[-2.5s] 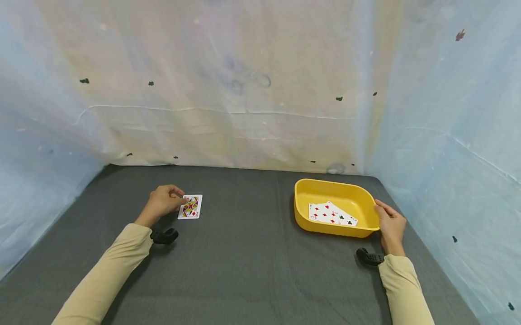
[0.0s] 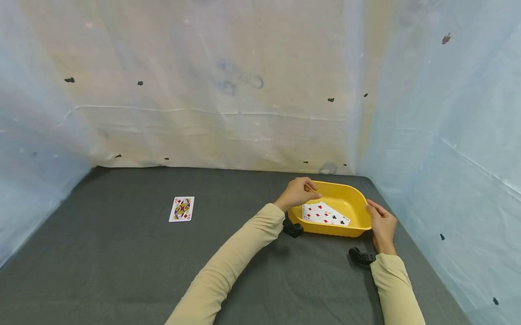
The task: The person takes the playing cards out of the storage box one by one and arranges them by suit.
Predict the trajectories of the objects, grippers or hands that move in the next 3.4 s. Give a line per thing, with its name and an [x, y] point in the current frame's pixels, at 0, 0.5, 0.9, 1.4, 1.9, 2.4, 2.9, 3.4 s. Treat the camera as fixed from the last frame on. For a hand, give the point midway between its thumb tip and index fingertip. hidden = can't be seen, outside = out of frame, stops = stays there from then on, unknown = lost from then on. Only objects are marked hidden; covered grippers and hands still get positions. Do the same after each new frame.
five of diamonds card: [313, 212] [313, 212] [313, 212] [315, 215] [316, 213] [319, 212] [322, 208] [325, 204]
left hand: [316, 194] [321, 200] [317, 205] [313, 209] [310, 215] [309, 213] [310, 210] [316, 203]

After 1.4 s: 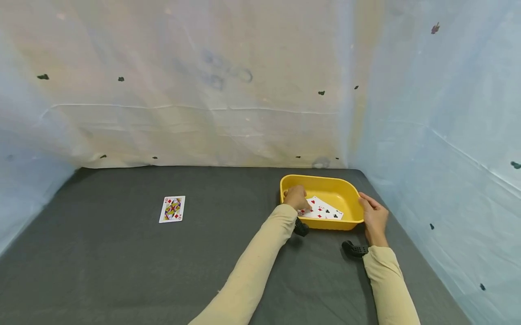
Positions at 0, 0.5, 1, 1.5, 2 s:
five of diamonds card: [309, 210] [309, 209] [312, 207] [315, 204] [318, 200]

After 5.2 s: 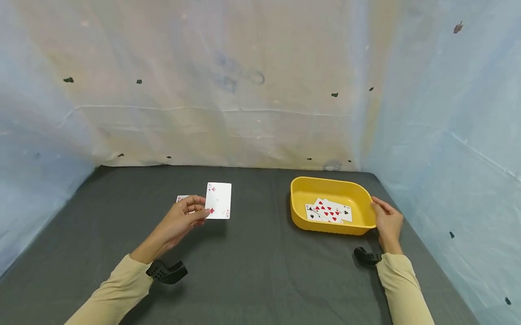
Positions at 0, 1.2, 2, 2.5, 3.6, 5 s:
five of diamonds card: [217, 200] [176, 238] [175, 243] stops
left hand: [205, 209] [163, 247] [159, 251] [169, 234] [246, 205] [315, 187]

